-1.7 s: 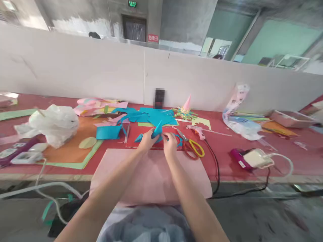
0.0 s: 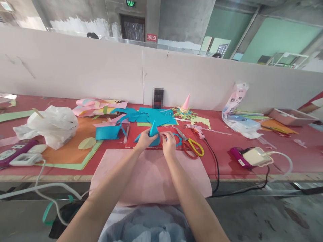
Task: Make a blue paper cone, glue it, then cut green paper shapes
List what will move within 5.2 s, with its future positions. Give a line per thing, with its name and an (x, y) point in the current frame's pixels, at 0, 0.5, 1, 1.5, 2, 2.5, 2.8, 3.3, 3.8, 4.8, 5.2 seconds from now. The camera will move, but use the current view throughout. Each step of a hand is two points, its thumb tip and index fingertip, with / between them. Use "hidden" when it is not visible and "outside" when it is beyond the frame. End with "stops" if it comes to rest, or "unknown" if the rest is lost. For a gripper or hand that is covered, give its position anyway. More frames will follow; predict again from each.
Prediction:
blue paper cone: (153, 130) (153, 130) (153, 130) (153, 130) (153, 130) (153, 130) (154, 130) (154, 130) (153, 129) (144, 131) (144, 131)
left hand: (157, 135)/(156, 133) (158, 134)/(156, 133) (158, 134)/(157, 133) (158, 135)/(157, 133) (158, 134)/(157, 133) (157, 135)/(156, 134) (158, 135)/(157, 134) (158, 135)/(157, 133) (157, 135)/(157, 132) (142, 122)/(144, 122) (142, 123)/(144, 122)
right hand: (163, 134)/(160, 134) (163, 134)/(160, 134) (164, 134)/(161, 134) (164, 134)/(161, 134) (164, 134)/(161, 134) (162, 135)/(159, 132) (161, 136)/(159, 133) (162, 135)/(159, 135) (161, 134)/(160, 133) (154, 132)/(152, 132) (162, 131)/(161, 133)

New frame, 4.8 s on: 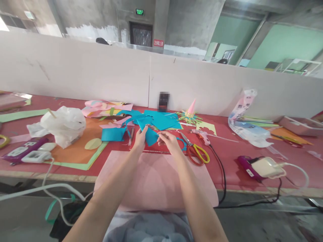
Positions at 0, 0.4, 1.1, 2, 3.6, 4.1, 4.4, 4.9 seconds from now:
blue paper cone: (149, 134) (149, 135) (148, 134) (154, 131) (160, 131) (159, 131) (158, 131) (163, 136)
left hand: (148, 126)/(149, 126) (148, 126)/(149, 125) (145, 125)/(149, 124) (155, 129)/(156, 127) (157, 131)/(157, 128) (158, 131)/(159, 128) (160, 133)/(158, 127) (164, 142)/(160, 128)
right hand: (160, 136)/(157, 136) (167, 135)/(166, 137) (167, 137)/(164, 141) (160, 138)/(159, 143) unknown

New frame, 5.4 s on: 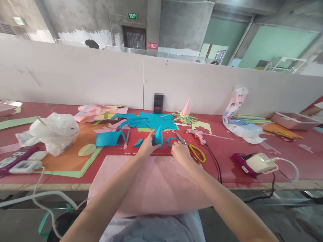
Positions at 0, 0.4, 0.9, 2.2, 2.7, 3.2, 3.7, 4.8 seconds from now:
blue paper ring cutout: (171, 141) (178, 135) (169, 110) (157, 143) (157, 145) (158, 145) (158, 145) (161, 144)
left hand: (161, 145)/(155, 129) (159, 141)/(154, 128) (149, 132)/(151, 127) (149, 132)/(153, 132) (157, 140)/(155, 131) (159, 147)/(157, 134) (160, 149)/(156, 133) (159, 139)/(157, 130)
right hand: (175, 149)/(174, 150) (182, 132)/(180, 132) (173, 104)/(172, 107) (166, 139)/(163, 138) (163, 150)/(161, 148) (166, 145)/(165, 145) (165, 147)/(164, 147) (173, 140)/(172, 143)

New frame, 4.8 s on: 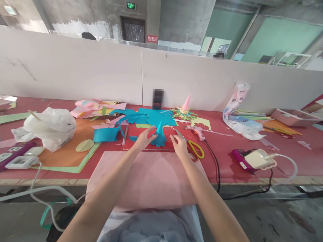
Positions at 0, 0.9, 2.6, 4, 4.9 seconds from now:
blue paper cone: (159, 134) (157, 129) (155, 131) (169, 125) (162, 135)
blue paper ring cutout: (159, 141) (157, 124) (156, 134) (168, 129) (155, 136)
left hand: (157, 135)/(156, 126) (156, 146)/(161, 143) (155, 128)/(155, 126) (146, 128)/(150, 127) (152, 132)/(152, 133)
right hand: (172, 136)/(170, 139) (175, 135)/(173, 134) (163, 131)/(162, 135) (175, 129)/(174, 131) (171, 130)/(171, 133)

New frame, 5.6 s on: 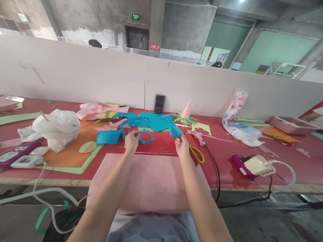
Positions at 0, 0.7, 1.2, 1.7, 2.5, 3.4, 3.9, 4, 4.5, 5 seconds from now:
blue paper cone: (175, 131) (163, 129) (156, 128) (163, 137) (163, 136) (155, 129) (154, 128) (154, 128) (158, 132) (161, 137)
red and yellow handled scissors: (193, 153) (193, 153) (193, 153) (193, 153) (193, 153) (186, 147) (186, 148) (187, 148) (172, 134) (175, 137)
left hand: (140, 134)/(140, 134) (158, 141)/(160, 137) (154, 136)/(152, 128) (156, 139)/(155, 130) (159, 140)/(157, 136) (152, 134)/(151, 132) (147, 132)/(148, 132) (147, 132)/(148, 133) (152, 135)/(153, 139) (156, 137)/(158, 139)
right hand: (182, 133)/(182, 135) (170, 137)/(171, 138) (166, 137)/(164, 136) (168, 134)/(165, 137) (162, 139)/(163, 142) (184, 145)/(185, 146) (190, 156)/(190, 149) (190, 155)/(190, 147) (169, 131)/(169, 132) (168, 134)/(169, 134)

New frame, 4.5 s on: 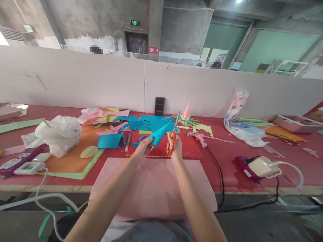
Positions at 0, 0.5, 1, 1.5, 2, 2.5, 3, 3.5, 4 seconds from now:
blue paper cone: (158, 135) (162, 140) (160, 140) (156, 138) (157, 139) (159, 138) (157, 129) (154, 104) (160, 110)
red and yellow handled scissors: (173, 137) (176, 140) (176, 139) (177, 123) (185, 137) (171, 138) (175, 138) (166, 141) (167, 142)
left hand: (153, 138)/(154, 142) (157, 140)/(160, 142) (157, 141)/(156, 139) (155, 139)/(154, 137) (154, 139)/(153, 138) (156, 140)/(157, 138) (153, 133)/(154, 134) (153, 111)/(155, 110) (160, 118)/(161, 121)
right hand: (170, 134)/(170, 135) (169, 136)/(170, 136) (166, 138)/(169, 134) (171, 122)/(175, 119) (181, 134)/(181, 135) (165, 137)/(167, 138) (173, 134)/(171, 139) (165, 138)/(161, 145) (164, 138)/(161, 142)

